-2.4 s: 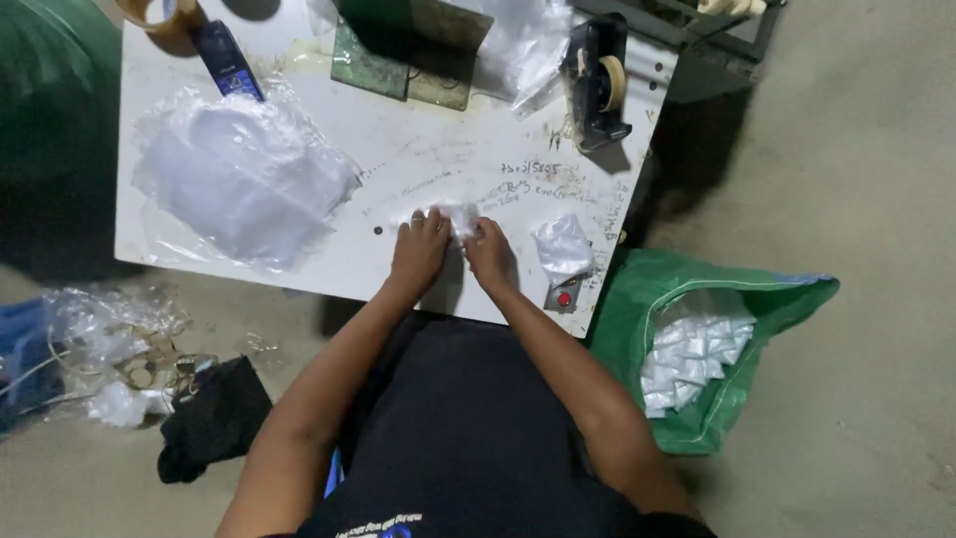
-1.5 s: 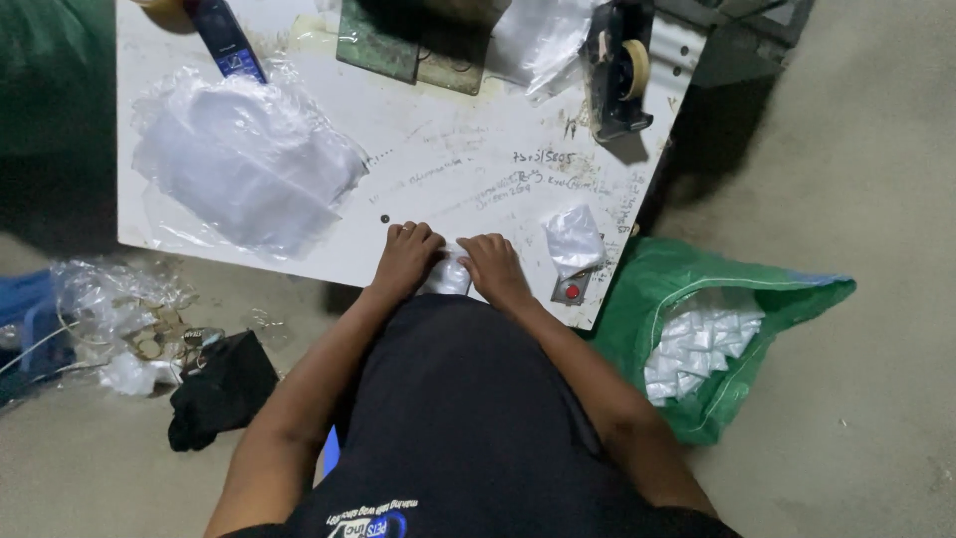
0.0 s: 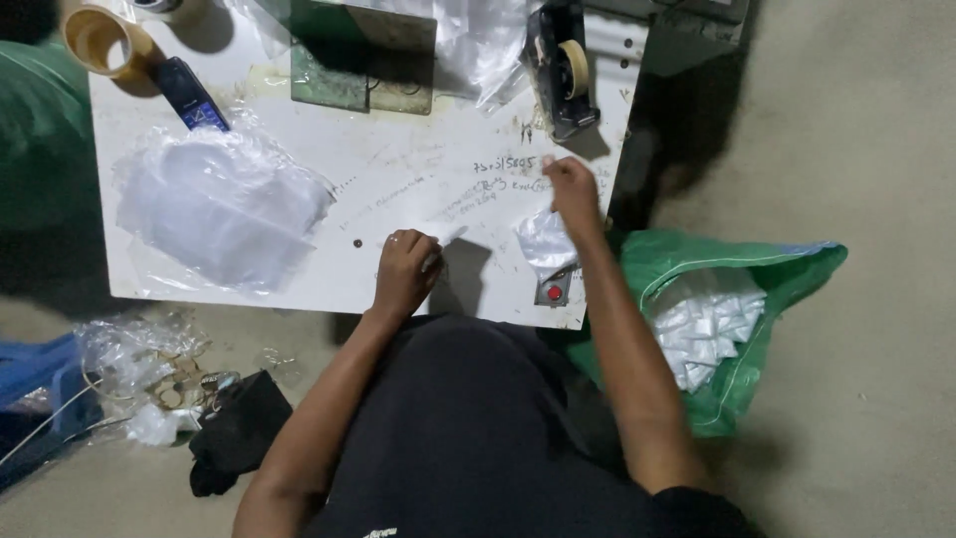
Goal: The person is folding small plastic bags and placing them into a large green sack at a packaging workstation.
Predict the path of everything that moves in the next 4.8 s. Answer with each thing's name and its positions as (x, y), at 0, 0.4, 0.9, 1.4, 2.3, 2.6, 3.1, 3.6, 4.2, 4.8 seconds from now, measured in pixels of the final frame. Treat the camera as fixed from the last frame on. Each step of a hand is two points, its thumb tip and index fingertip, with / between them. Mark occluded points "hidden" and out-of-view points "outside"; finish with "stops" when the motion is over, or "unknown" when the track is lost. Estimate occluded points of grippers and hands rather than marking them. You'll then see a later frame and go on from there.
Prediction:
folded plastic bag packet: (444, 244) (465, 257) (550, 230) (537, 233) hidden hidden hidden hidden hidden hidden
stack of small clear bags: (481, 45) (481, 45) (481, 45) (481, 45) (481, 45) (481, 45) (459, 35) (509, 153) (542, 186) (505, 314)
stack of small clear bags: hidden hidden hidden hidden outside outside (321, 8) (282, 54) (438, 178) (431, 180)
left hand: (436, 254)/(435, 252) (461, 254)/(455, 251) (455, 247)/(447, 247) (449, 270)/(438, 267) (399, 191)/(404, 202) (251, 47)/(279, 71) outside/(277, 16) (272, 53)/(252, 43) (441, 199)/(400, 139) (492, 334)/(477, 296)
right hand: (547, 161)/(544, 173) (464, 246)/(475, 265) (547, 221)/(563, 213) (532, 237)/(556, 220) (571, 261)/(574, 252) (473, 258)/(478, 248) (472, 24)/(478, 27) (522, 168)/(563, 168) (551, 229)/(575, 216) (530, 297)/(510, 300)

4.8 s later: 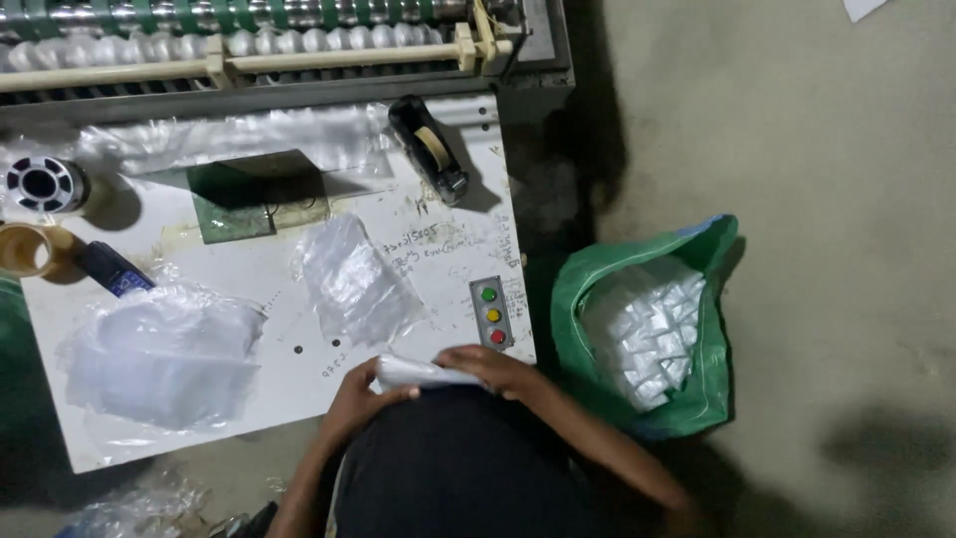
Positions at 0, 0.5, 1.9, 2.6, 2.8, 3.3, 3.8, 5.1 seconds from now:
stack of small clear bags: (426, 374) (428, 308) (399, 340) (367, 328) (368, 330) (393, 340) (413, 316) (433, 352)
single clear wrapper bag: hidden hidden (215, 370) (342, 331) (350, 332) hidden hidden hidden
left hand: (417, 396)/(400, 365) (447, 315)/(420, 313) (235, 371)/(229, 383) (330, 322)/(327, 329) (371, 323)/(375, 323) (365, 297)/(378, 310) (403, 307)/(403, 304) (434, 349)/(427, 341)
right hand: (437, 352)/(433, 359) (442, 329)/(443, 300) (389, 346)/(400, 324) (359, 333)/(371, 327) (351, 343)/(363, 329) (399, 344)/(389, 336) (418, 324)/(419, 329) (443, 358)/(441, 314)

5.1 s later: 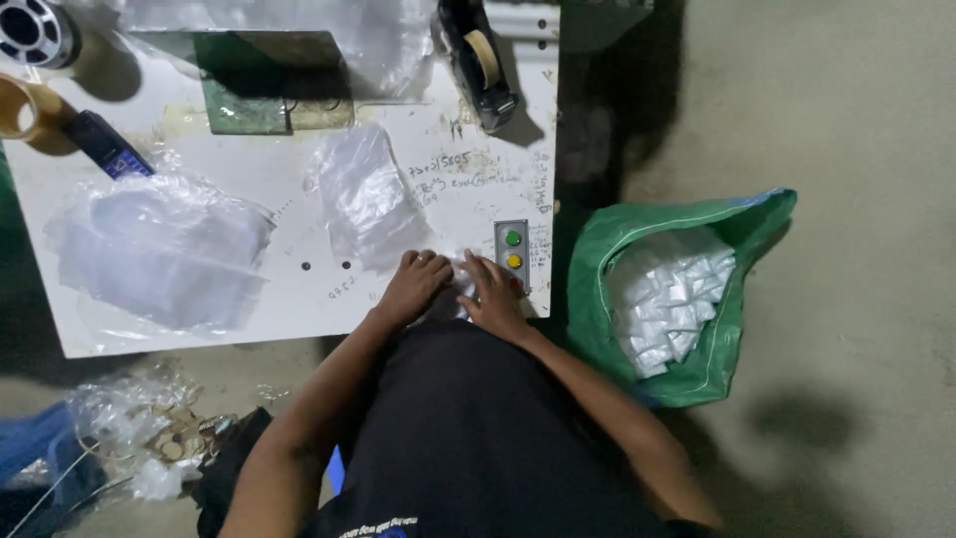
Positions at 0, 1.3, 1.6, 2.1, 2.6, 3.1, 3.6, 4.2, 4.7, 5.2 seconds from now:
stack of small clear bags: (453, 290) (445, 304) (444, 257) (456, 225) (463, 225) (477, 250) (678, 296) hidden hidden hidden
stack of small clear bags: (369, 194) (369, 194) (369, 194) (369, 194) (369, 194) (369, 194) (369, 194) (455, 292) (444, 251) (444, 246)
left hand: (453, 287)/(447, 278) (442, 298)/(436, 291) (433, 270)/(426, 262) (450, 237)/(447, 237) (453, 236)/(453, 236) (468, 220)/(458, 226) (357, 195)/(304, 201) (429, 317)/(426, 291) (394, 233)/(364, 227) (369, 240)/(374, 239)
right hand: (461, 298)/(468, 252) (456, 293)/(456, 283) (506, 186)/(511, 171) (511, 107)/(526, 121) (516, 149)/(524, 167) (472, 215)/(494, 233) (672, 308)/(689, 288) (474, 291)/(470, 274) (429, 249)/(439, 255) (408, 250)/(424, 234)

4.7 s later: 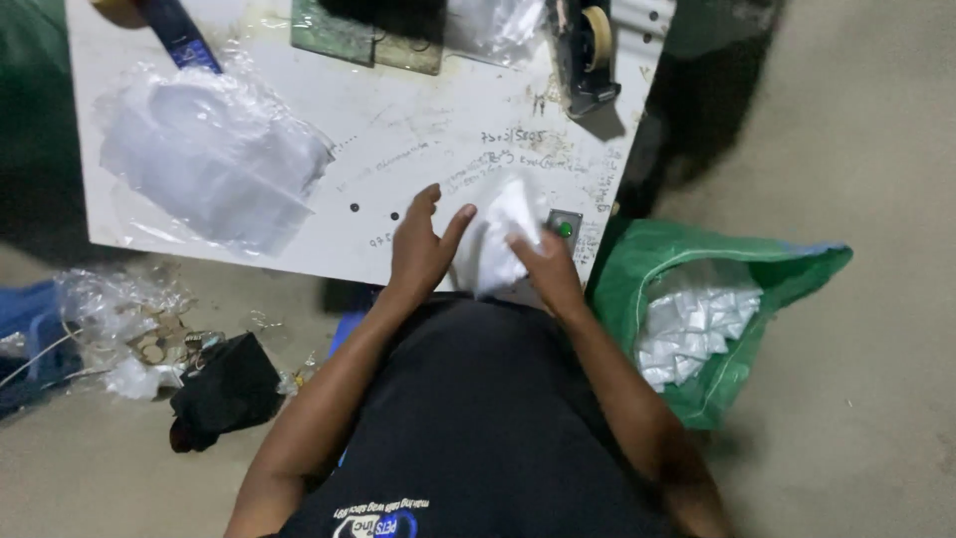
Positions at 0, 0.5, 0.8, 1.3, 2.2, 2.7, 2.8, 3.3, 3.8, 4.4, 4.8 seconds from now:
stack of small clear bags: (500, 232) (503, 227) (511, 240) (507, 240) (474, 217) (515, 206) (535, 207) (493, 215) (473, 240) (478, 229) (464, 223)
single clear wrapper bag: hidden hidden hidden (293, 194) (436, 227) (454, 198) (461, 201) (457, 210) hidden hidden hidden
left hand: (474, 206)/(437, 190) (440, 205)/(441, 204) (274, 211)/(250, 220) (301, 203)/(295, 212) (415, 203)/(430, 223) (421, 188)/(428, 184) (416, 190)/(424, 185) (432, 195)/(435, 201) (461, 209)/(452, 214) (488, 236)/(483, 236) (453, 252)/(462, 222)
right hand: (500, 229)/(504, 237) (481, 226)/(495, 211) (485, 238)/(502, 225) (482, 238)/(500, 234) (440, 234)/(460, 217) (481, 215)/(502, 200) (508, 206)/(526, 194) (471, 229)/(492, 212) (449, 251)/(458, 227) (482, 230)/(481, 243) (479, 227)/(482, 226)

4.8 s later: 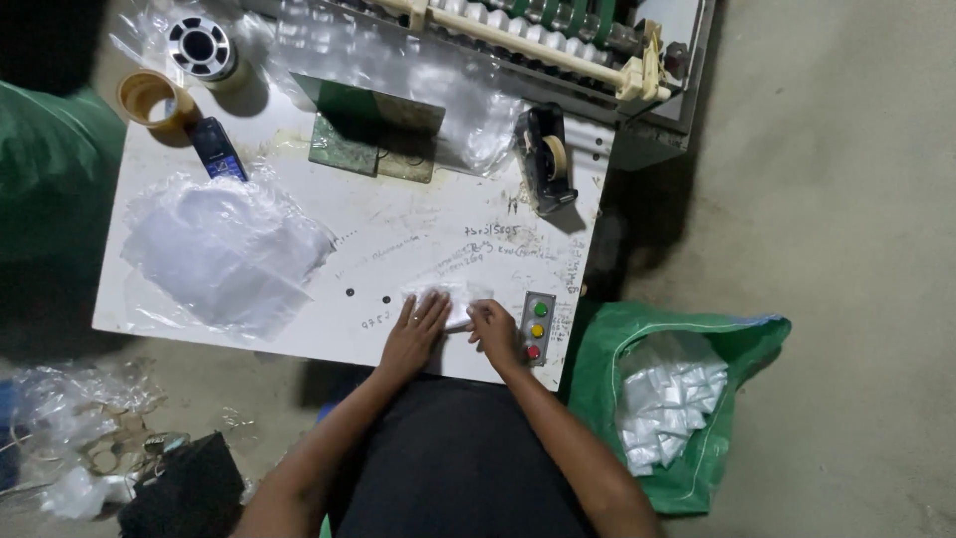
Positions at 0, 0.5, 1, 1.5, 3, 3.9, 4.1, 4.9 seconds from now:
stack of small clear bags: (453, 306) (454, 302) (445, 346) (443, 347) (446, 272) (464, 321) (453, 313) (453, 319)
left hand: (444, 331)/(452, 304) (438, 301)/(446, 280) (437, 342)/(439, 328) (440, 335)/(443, 327) (434, 288)/(433, 285) (457, 304)/(452, 299) (445, 297)/(440, 293) (441, 308)/(437, 296)
right hand: (468, 308)/(470, 308) (443, 340)/(440, 309) (452, 350)/(452, 308) (451, 348)/(456, 307) (556, 177)/(559, 188) (466, 292)/(485, 316) (457, 298)/(470, 318) (531, 354)/(524, 357)

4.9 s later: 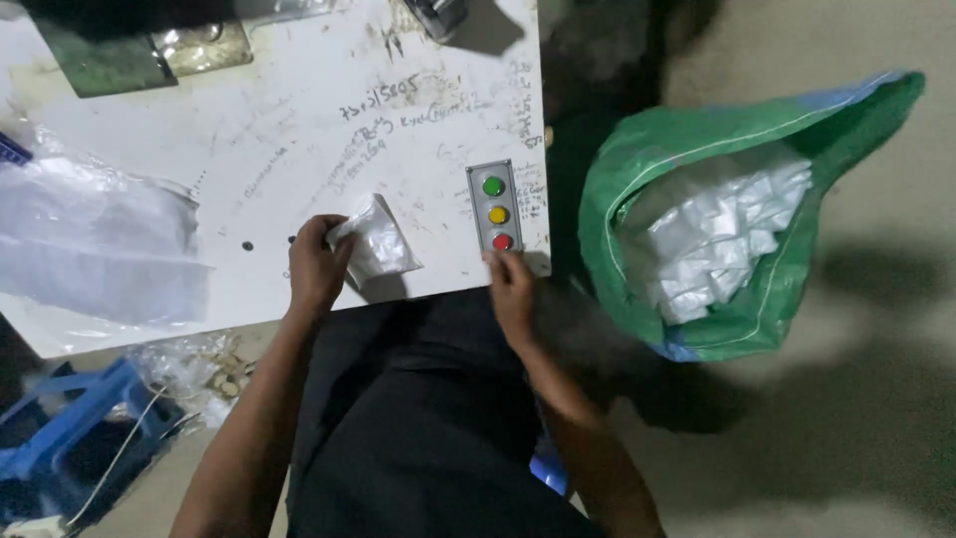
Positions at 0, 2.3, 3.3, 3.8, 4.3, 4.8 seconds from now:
stack of small clear bags: (375, 242) (301, 242) hidden hidden hidden hidden
stack of small clear bags: hidden hidden outside outside (256, 231) (186, 285)
stack of small clear bags: outside outside outside (387, 93) (421, 154) (377, 298)
left hand: (351, 236)/(342, 221) (280, 236)/(270, 222) outside outside (254, 183)/(192, 157) (340, 323)/(336, 353)
right hand: (489, 253)/(487, 254) (476, 345)/(477, 319) outside (359, 133)/(381, 104) (387, 221)/(406, 191) (385, 282)/(372, 254)

